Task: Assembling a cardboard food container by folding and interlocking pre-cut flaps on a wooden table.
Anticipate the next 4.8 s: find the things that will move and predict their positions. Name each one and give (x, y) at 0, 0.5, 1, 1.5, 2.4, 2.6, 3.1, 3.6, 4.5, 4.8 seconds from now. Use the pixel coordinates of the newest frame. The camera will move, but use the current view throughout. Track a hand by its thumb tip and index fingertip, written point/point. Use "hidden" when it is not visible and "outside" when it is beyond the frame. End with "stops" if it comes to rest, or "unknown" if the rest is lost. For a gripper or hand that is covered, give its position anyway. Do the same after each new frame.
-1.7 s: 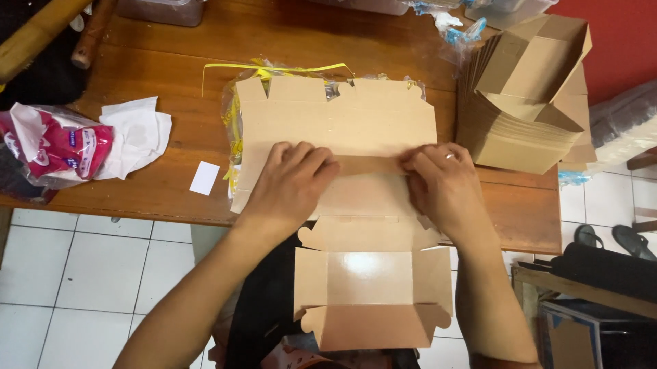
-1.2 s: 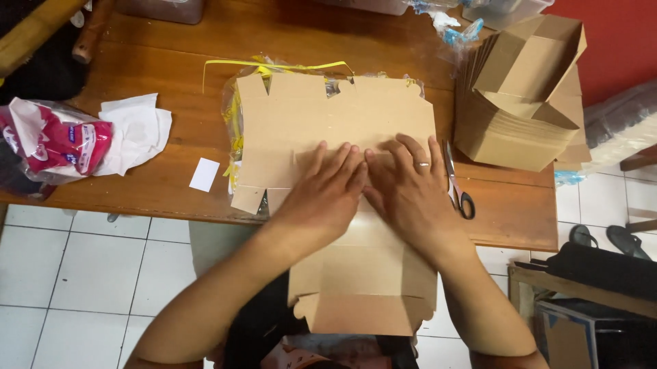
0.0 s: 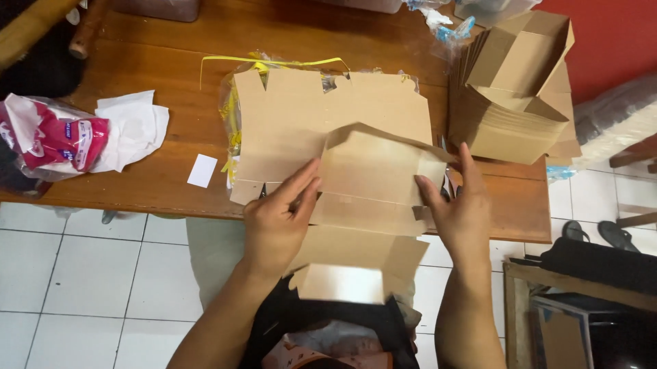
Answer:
brown cardboard food container: (365, 211) (362, 187) (394, 150) (397, 127) (365, 143) (368, 143) (369, 144) (396, 132) (313, 152) (321, 153)
left hand: (316, 186)/(315, 164) (316, 179)/(299, 155) (319, 192)/(308, 166) (362, 208)/(362, 198) (348, 193)/(354, 184) (357, 198)/(363, 188) (359, 201)/(360, 192) (368, 203)/(374, 193) (329, 187)/(337, 191) (335, 193)/(342, 197)
right hand: (418, 180)/(464, 145) (414, 173)/(435, 186) (432, 167)/(483, 158) (414, 185)/(456, 167) (383, 199)/(398, 175) (373, 214)/(377, 193) (382, 189)/(431, 164) (386, 201)/(415, 184) (359, 182)/(349, 181) (368, 190)/(355, 191)

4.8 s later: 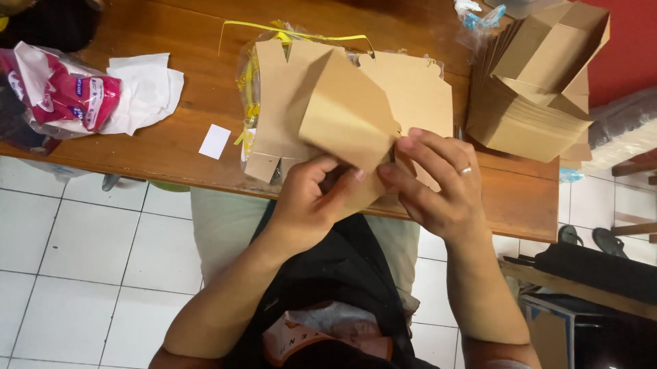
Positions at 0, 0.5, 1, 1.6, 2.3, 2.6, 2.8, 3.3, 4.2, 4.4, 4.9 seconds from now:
brown cardboard food container: (349, 128) (339, 137) (320, 162) (312, 170) (330, 159) (328, 154) (331, 157) (322, 165) (384, 149) (376, 152) (374, 179)
left hand: (360, 171)/(366, 175) (371, 177)/(385, 172) (352, 189)/(354, 166) (304, 165)/(304, 152) (301, 156)/(301, 144) (303, 155)/(304, 143) (304, 152)/(307, 141) (368, 168)/(376, 152) (368, 178)/(368, 167) (362, 166)/(377, 143) (361, 134)/(340, 183)
right hand: (394, 170)/(381, 169) (383, 182)/(388, 176) (394, 181)/(409, 154) (390, 207)/(386, 188) (407, 165)/(422, 160) (408, 158)/(424, 155) (410, 161)/(435, 153) (406, 175)/(399, 165) (422, 130)/(427, 92) (397, 141)/(401, 93) (414, 172)/(391, 118)

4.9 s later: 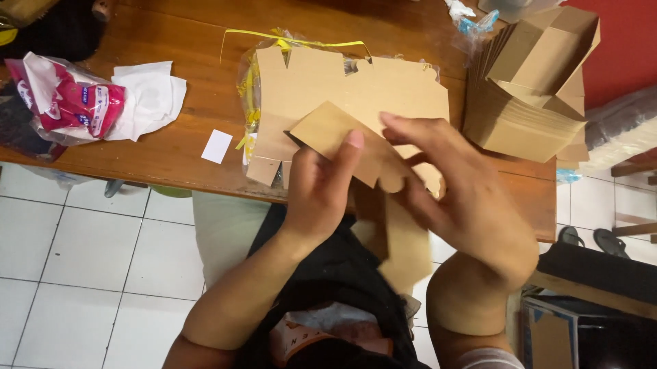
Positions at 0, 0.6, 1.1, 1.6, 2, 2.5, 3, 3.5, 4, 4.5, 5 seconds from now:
brown cardboard food container: (372, 179) (382, 190) (386, 181) (390, 182) (396, 184) (401, 185) (399, 185) (394, 184) (395, 186) (345, 90) (329, 113)
left hand: (357, 137)/(338, 184) (402, 175)/(410, 152) (403, 173)/(404, 159) (406, 177)/(407, 162) (417, 187)/(418, 170) (413, 177)/(424, 169) (401, 178)/(404, 190) (401, 178)/(401, 165) (407, 178)/(408, 165) (361, 173)/(383, 156) (337, 159)/(344, 159)
right hand: (410, 172)/(386, 120) (429, 187)/(421, 160) (420, 164)/(440, 157) (417, 154)/(443, 148) (432, 167)/(458, 156) (428, 159)/(451, 142) (426, 166)/(444, 147) (440, 158)/(435, 138) (426, 165)/(433, 155) (434, 171)/(486, 116) (398, 168)/(418, 164)

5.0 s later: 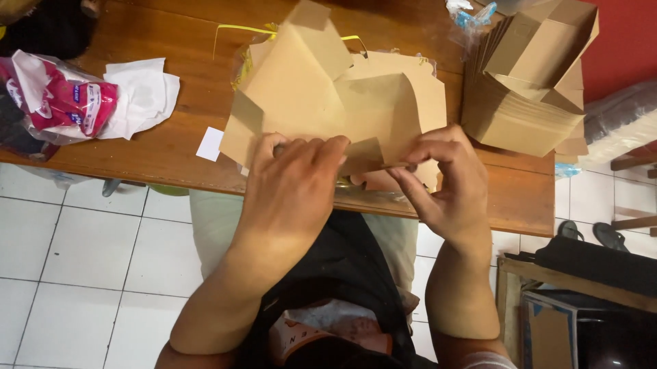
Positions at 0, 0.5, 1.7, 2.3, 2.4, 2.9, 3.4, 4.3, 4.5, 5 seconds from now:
brown cardboard food container: (323, 108) (308, 107) (334, 100) (345, 109) (346, 110) (348, 116) (362, 161) (382, 143) (372, 140) (337, 151)
left hand: (333, 155)/(339, 154) (347, 140)/(344, 159) (369, 142)/(384, 136) (363, 150)/(374, 143) (364, 150)/(369, 152) (378, 152)/(388, 151) (302, 148)/(314, 163) (339, 159)/(322, 111) (353, 150)/(304, 93) (418, 197)/(400, 171)
right hand: (394, 163)/(414, 159) (368, 155)/(364, 147) (384, 178)/(415, 135) (373, 161)/(386, 143) (372, 166)/(380, 156) (383, 166)/(390, 164) (455, 142)/(467, 122) (450, 150)/(474, 142) (423, 157)/(438, 160) (399, 172)/(410, 168)

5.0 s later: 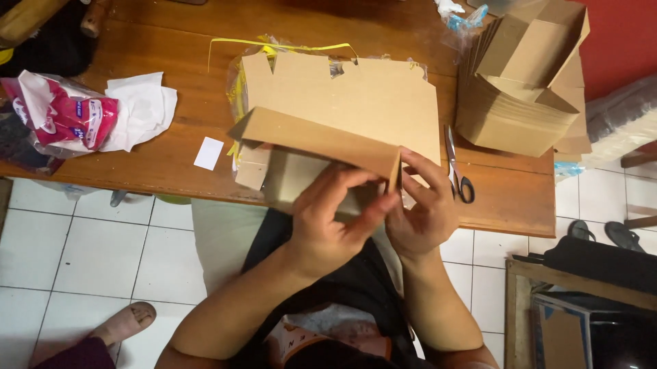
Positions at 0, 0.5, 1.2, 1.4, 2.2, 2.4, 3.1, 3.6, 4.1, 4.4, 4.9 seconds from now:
brown cardboard food container: (320, 159) (332, 152) (313, 156) (307, 161) (355, 152) (388, 178) (382, 152) (385, 152) (375, 162) (386, 163) (357, 155)
left hand: (399, 201)/(380, 176) (384, 181)/(381, 174) (370, 183)/(368, 177) (370, 182)/(364, 175) (388, 216)/(396, 169) (329, 211)/(316, 198) (326, 163)/(329, 140) (350, 185)/(342, 180) (342, 197)/(349, 194) (342, 211)/(341, 201) (306, 192)/(313, 175)
right hand: (384, 177)/(394, 173) (413, 175)/(418, 170) (382, 176)/(391, 173) (391, 179)/(393, 167) (429, 165)/(438, 166) (465, 152)/(474, 161) (382, 242)/(379, 173) (379, 182)/(393, 177) (381, 192)/(388, 189) (378, 204)/(386, 194) (340, 185)/(352, 171)

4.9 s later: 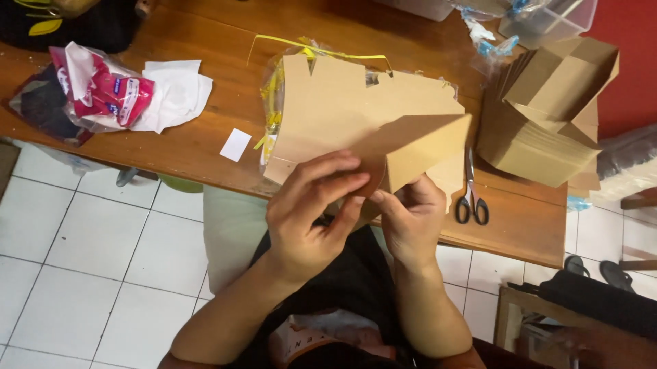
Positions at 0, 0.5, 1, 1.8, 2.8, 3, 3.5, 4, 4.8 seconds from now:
brown cardboard food container: (400, 162) (392, 150) (392, 147) (398, 149) (397, 147) (399, 150) (399, 152) (396, 160) (405, 186)
left hand: (355, 192)/(363, 176) (348, 190)/(354, 177) (356, 186)/(361, 176) (352, 179)/(357, 171) (351, 180)/(356, 174) (355, 186)/(359, 179) (374, 200)/(371, 190) (366, 200)/(362, 192) (374, 210)/(374, 175)
right hand: (373, 190)/(386, 177) (376, 190)/(383, 188) (379, 187)/(387, 181) (374, 183)/(383, 179) (371, 181)/(378, 182) (382, 189)/(382, 190) (389, 198)/(395, 188) (385, 196)/(382, 193) (384, 195)/(387, 188)

